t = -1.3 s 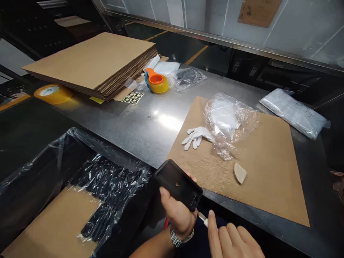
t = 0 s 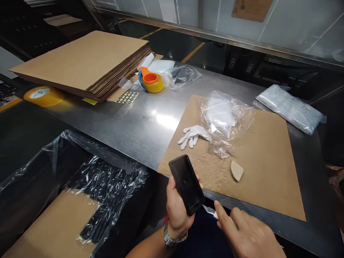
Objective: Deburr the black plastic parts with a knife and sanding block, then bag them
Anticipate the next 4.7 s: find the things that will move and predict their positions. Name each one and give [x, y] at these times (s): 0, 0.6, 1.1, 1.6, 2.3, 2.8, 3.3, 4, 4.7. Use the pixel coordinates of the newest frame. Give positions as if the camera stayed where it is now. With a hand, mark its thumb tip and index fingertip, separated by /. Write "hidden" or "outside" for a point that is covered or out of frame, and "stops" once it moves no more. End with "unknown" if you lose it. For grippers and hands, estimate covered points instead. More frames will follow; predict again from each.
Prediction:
black plastic housing: [187, 184] [187, 185] [188, 186] [191, 184] [191, 185] [191, 181] [206, 190] [218, 214] [215, 212]
cream utility knife: [216, 215] [217, 215] [217, 215] [220, 213] [218, 212] [234, 228] [260, 176] [263, 179] [263, 179]
left hand: [173, 174]/[194, 173] [174, 174]/[194, 173] [176, 175]/[195, 174] [180, 171]/[199, 175] [180, 171]/[199, 176] [180, 170]/[198, 173] [202, 175]/[216, 184] [213, 189]/[227, 208] [209, 189]/[223, 204]
right hand: [224, 222]/[217, 203] [227, 220]/[218, 203] [229, 221]/[219, 203] [229, 217]/[222, 206] [226, 215]/[220, 208] [222, 205]/[216, 228] [247, 181]/[245, 170] [221, 188]/[217, 180] [226, 195]/[223, 176]

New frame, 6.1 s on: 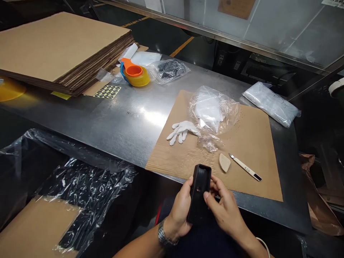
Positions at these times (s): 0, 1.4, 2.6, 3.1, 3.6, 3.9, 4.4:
black plastic housing: [199, 193] [199, 177] [199, 162] stops
small clear plastic bag: hidden hidden [214, 113] [215, 119] [215, 124] [208, 133] [200, 140]
left hand: [195, 177]/[207, 184] [197, 165]/[205, 170] [212, 117]/[218, 106] [218, 117]/[216, 116] [215, 122]/[214, 128] [213, 130]/[209, 138] [198, 140]/[202, 137]
right hand: [205, 194]/[206, 176] [220, 163]/[217, 158] [214, 116]/[213, 114] [219, 120]/[218, 120] [216, 123]/[217, 127] [208, 133]/[211, 139] [204, 142]/[205, 145]

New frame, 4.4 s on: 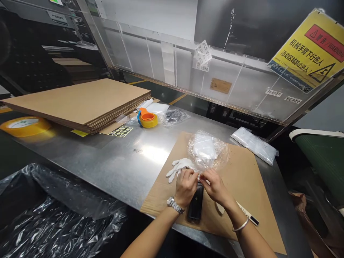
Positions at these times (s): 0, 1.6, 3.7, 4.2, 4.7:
black plastic housing: hidden hidden outside outside [236, 193]
small clear plastic bag: [198, 177] [203, 210] hidden hidden hidden
left hand: [196, 177]/[199, 174] [203, 218]/[209, 218] unknown
right hand: [201, 179]/[202, 182] [221, 220]/[217, 226] outside outside [266, 202]/[264, 183]

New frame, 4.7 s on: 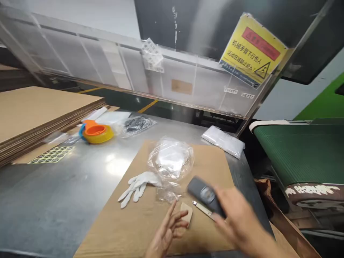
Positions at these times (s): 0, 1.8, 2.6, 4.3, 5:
black plastic housing: [207, 196] outside outside hidden outside
beige sanding block: [186, 214] outside hidden [181, 220] [181, 220]
right hand: [218, 207]/[217, 185] outside outside/[121, 257] [159, 250]/[166, 218] outside/[156, 255]

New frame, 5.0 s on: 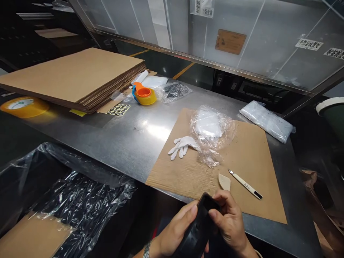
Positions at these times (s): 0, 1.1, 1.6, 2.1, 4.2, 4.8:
black plastic housing: [198, 229] [187, 193] [185, 192] [179, 192] [169, 195] hidden
cream utility knife: [246, 184] [246, 184] [242, 183] [211, 229] [190, 235] [191, 236]
left hand: [198, 203]/[211, 210] [182, 179]/[197, 192] [178, 178]/[193, 188] [168, 180]/[188, 183] [153, 191]/[177, 186] unknown
right hand: [210, 212]/[213, 202] [219, 196]/[216, 195] [239, 182]/[241, 182] [215, 225]/[213, 235] [184, 237]/[191, 251] [187, 234]/[192, 251]

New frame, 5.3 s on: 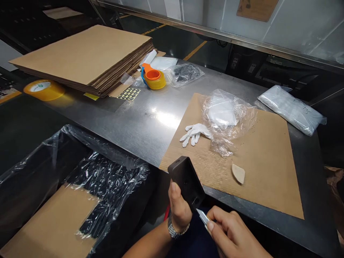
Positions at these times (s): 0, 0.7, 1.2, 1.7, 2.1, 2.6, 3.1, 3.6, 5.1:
black plastic housing: hidden [177, 183] [171, 188] [172, 188] [176, 183] [185, 180] [187, 182] [189, 183] hidden
cream utility knife: [209, 225] [211, 217] [203, 221] [206, 222] [219, 221] [216, 210] [218, 213] stops
right hand: [204, 226]/[208, 238] [215, 223]/[208, 213] [209, 226]/[204, 215] [211, 223]/[205, 217] [218, 217]/[211, 206] [225, 217]/[215, 202] [228, 217]/[216, 204] [232, 219]/[217, 203] [234, 218]/[220, 208]

